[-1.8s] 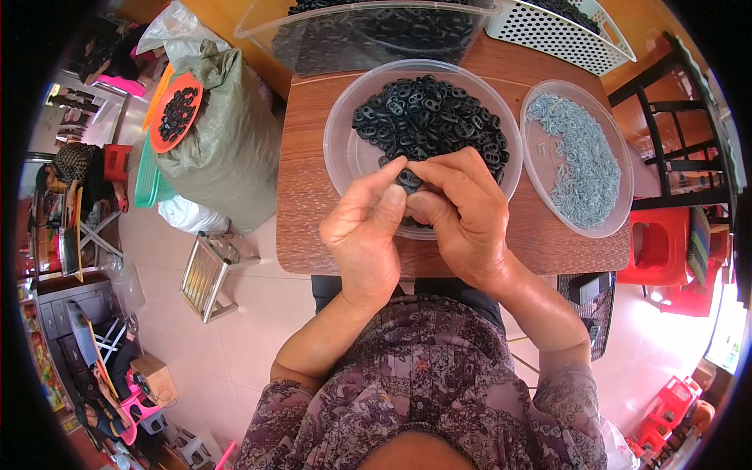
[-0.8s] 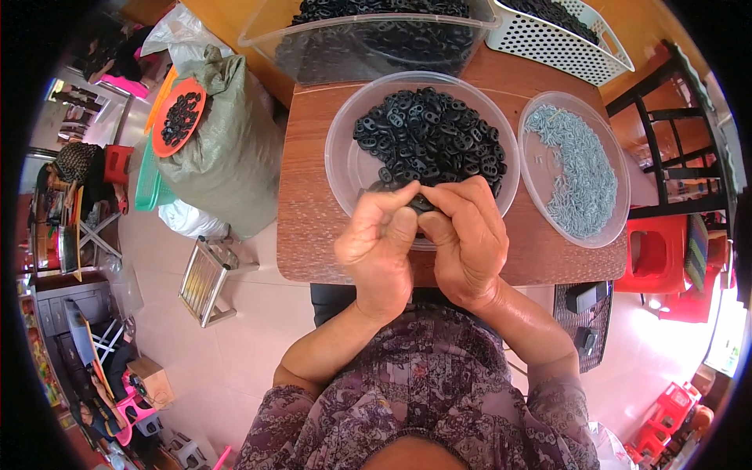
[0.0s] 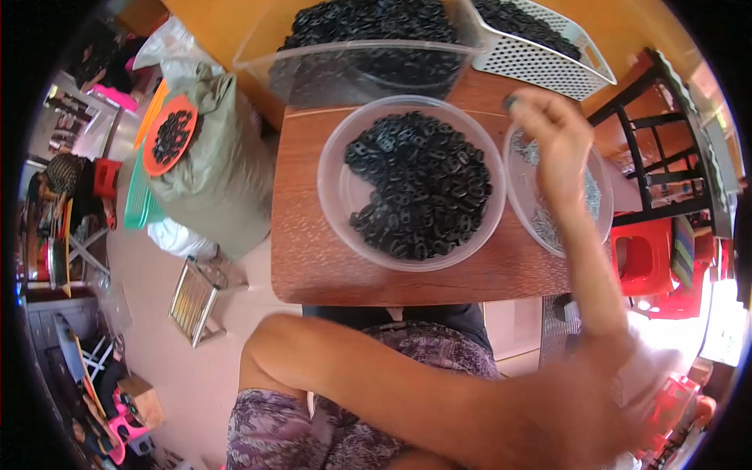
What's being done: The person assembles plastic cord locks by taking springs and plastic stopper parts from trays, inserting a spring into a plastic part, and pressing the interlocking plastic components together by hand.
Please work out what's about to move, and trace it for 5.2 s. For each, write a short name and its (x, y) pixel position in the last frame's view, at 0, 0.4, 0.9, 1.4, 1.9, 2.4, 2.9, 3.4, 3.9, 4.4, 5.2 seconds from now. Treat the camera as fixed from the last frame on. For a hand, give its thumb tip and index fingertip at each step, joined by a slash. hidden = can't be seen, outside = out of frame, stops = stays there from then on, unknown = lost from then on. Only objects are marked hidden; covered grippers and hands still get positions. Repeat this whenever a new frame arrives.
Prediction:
black plastic cord lock: (510, 103) (565, 43) hidden hidden hidden hidden hidden hidden hidden hidden hidden
black plastic cord lock plunger: hidden hidden hidden hidden (375, 209) (387, 229) (407, 230) (415, 220) (410, 209) (412, 212) (408, 216)
left hand: (546, 370)/(557, 328) (474, 353)/(504, 322) (354, 197)/(357, 190) (346, 205)/(355, 204) (367, 218)/(374, 204) (401, 238)/(399, 229) (402, 224)/(404, 220) (408, 214)/(411, 213) (414, 211)/(409, 204) (408, 217)/(403, 207) (404, 223)/(404, 201)
right hand: (521, 108)/(520, 99) (573, 42)/(574, 41) (557, 68)/(560, 57) (562, 153)/(559, 147) (530, 180)/(529, 173) (532, 175)/(532, 170) (519, 167)/(522, 163) (459, 221)/(461, 218) (426, 228)/(433, 224) (430, 225)/(434, 223) (427, 221)/(428, 221)

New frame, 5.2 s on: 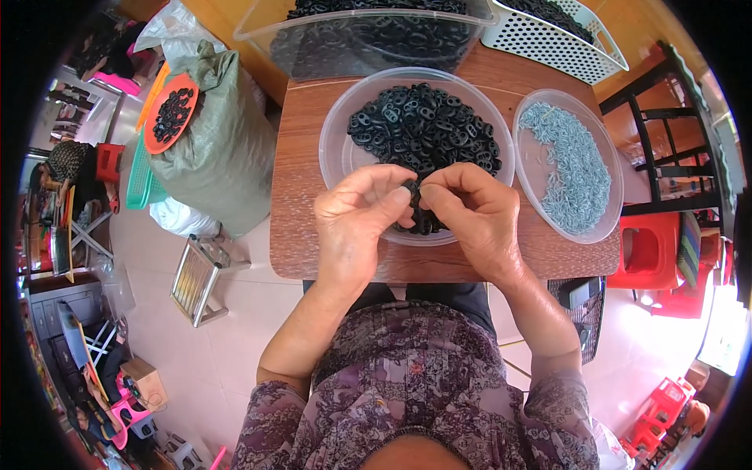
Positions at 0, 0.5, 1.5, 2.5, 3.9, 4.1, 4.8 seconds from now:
black plastic cord lock plunger: (410, 187) (402, 185) (407, 192) (368, 176) (379, 165) (385, 173) (387, 179)
small metal spring: (418, 189) (413, 191) hidden (377, 175) (389, 166) (394, 175) (394, 181)
left hand: (406, 193)/(406, 171) (400, 191)/(403, 172) (404, 202)/(410, 180) (369, 184)/(365, 164) (378, 173)/(376, 156) (384, 178)/(382, 158) (388, 186)/(386, 169)
right hand: (430, 192)/(431, 193) (424, 193)/(421, 190) (419, 195)/(420, 196) (386, 135)/(397, 129) (407, 185)/(405, 161) (420, 176)/(412, 155) (418, 178)/(407, 159)

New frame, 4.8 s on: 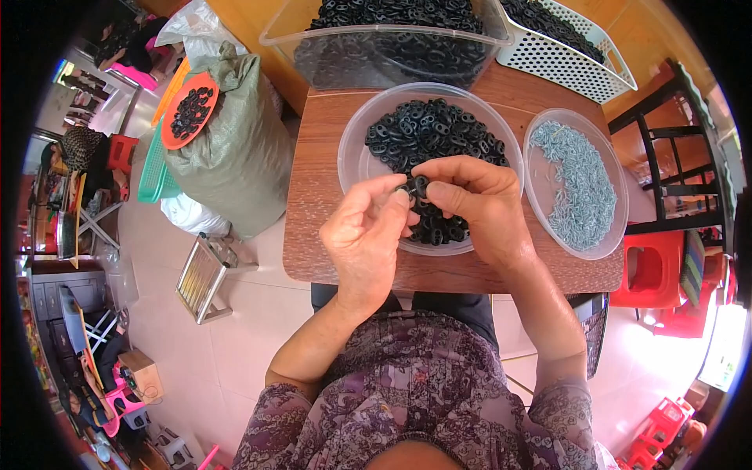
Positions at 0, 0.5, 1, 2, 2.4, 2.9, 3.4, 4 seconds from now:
black plastic cord lock plunger: (403, 189) (411, 189) (419, 192) (424, 201) (426, 199) (424, 213) (422, 216) hidden
black plastic cord lock housing: (419, 186) (419, 185) (425, 193) (430, 201) (432, 199) (428, 215) (426, 216) (452, 188)
left hand: (404, 196)/(402, 180) (410, 196)/(407, 173) (421, 200)/(421, 178) (418, 210)/(423, 187) (420, 208)/(422, 179) (415, 228)/(411, 195) (413, 228)/(407, 199) (395, 190)/(396, 172)
right hand: (433, 190)/(423, 171) (433, 193)/(427, 176) (439, 199)/(435, 183) (439, 216)/(438, 188) (435, 221)/(443, 196) (428, 231)/(442, 202) (426, 228)/(441, 204) (461, 198)/(466, 185)

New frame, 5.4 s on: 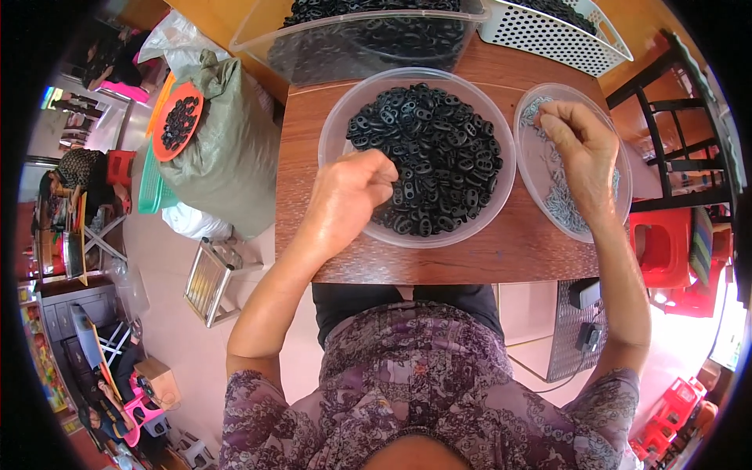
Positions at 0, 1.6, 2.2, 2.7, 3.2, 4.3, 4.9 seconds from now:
black plastic cord lock plunger: hidden (407, 194) (416, 188) (415, 190) (416, 195) (350, 168) (326, 169)
small metal spring: hidden hidden hidden (425, 192) (423, 197) (361, 167) (337, 168)
left hand: (384, 192)/(388, 178) (409, 195)/(408, 178) (414, 189)/(415, 175) (414, 198)/(410, 174) (417, 203)/(410, 180) (350, 171)/(340, 155) (325, 174)/(316, 158)
right hand: (547, 121)/(545, 112) (547, 161)/(548, 161) (493, 179)/(497, 174) (437, 201)/(433, 186) (435, 204)/(434, 186) (392, 162)/(392, 151) (369, 188)/(360, 183)

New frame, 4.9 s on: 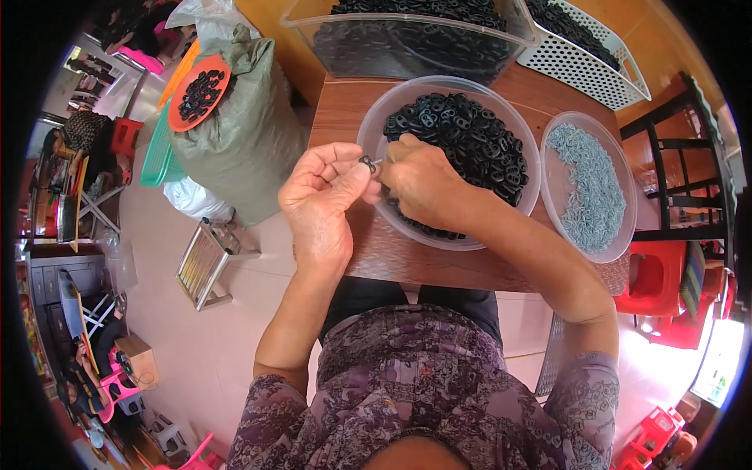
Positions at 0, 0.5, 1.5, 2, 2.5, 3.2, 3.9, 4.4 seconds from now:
black plastic cord lock plunger: (365, 161) (395, 173) (421, 178) (424, 180) (433, 184) (439, 195) (438, 198) (438, 201)
small metal spring: (376, 162) (404, 172) hidden hidden hidden hidden hidden hidden
black plastic cord lock housing: hidden (432, 167) (432, 180) (431, 181) (438, 186) (444, 195) (442, 199) (442, 202)
left hand: (364, 166)/(355, 149) (392, 173)/(391, 158) (421, 193)/(417, 168) (428, 190)/(428, 164) (429, 196)/(433, 170) (435, 207)/(438, 176) (434, 208)/(436, 181) (433, 209)/(434, 181)
right hand: (396, 187)/(389, 181) (440, 174)/(433, 160) (444, 185)/(435, 172) (448, 187)/(443, 175) (445, 209)/(444, 179) (451, 213)/(452, 188) (446, 214)/(453, 189) (444, 217)/(454, 194)

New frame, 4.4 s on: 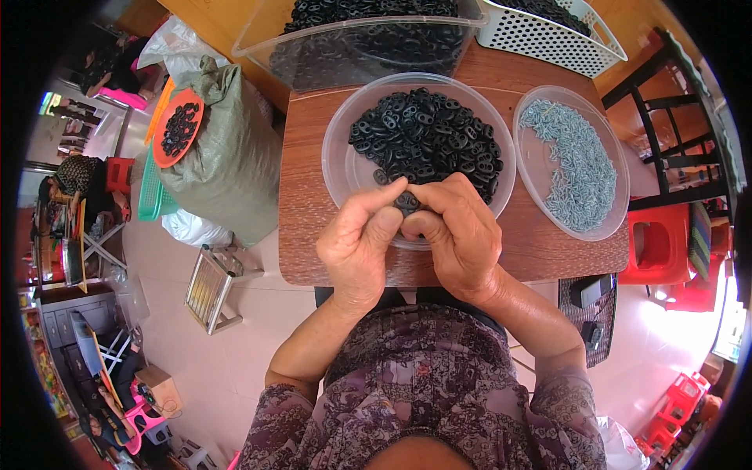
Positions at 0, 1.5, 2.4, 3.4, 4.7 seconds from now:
black plastic cord lock housing: (408, 203) (565, 25) hidden hidden hidden
left hand: (398, 212)/(397, 184) (373, 195)/(379, 182) (370, 201)/(379, 191) (402, 196)/(404, 195) (410, 210)/(413, 196)
right hand: (414, 218)/(418, 193) (572, 27)/(571, 23) (568, 76)/(565, 69) (534, 158)/(537, 156) (431, 212)/(430, 187)

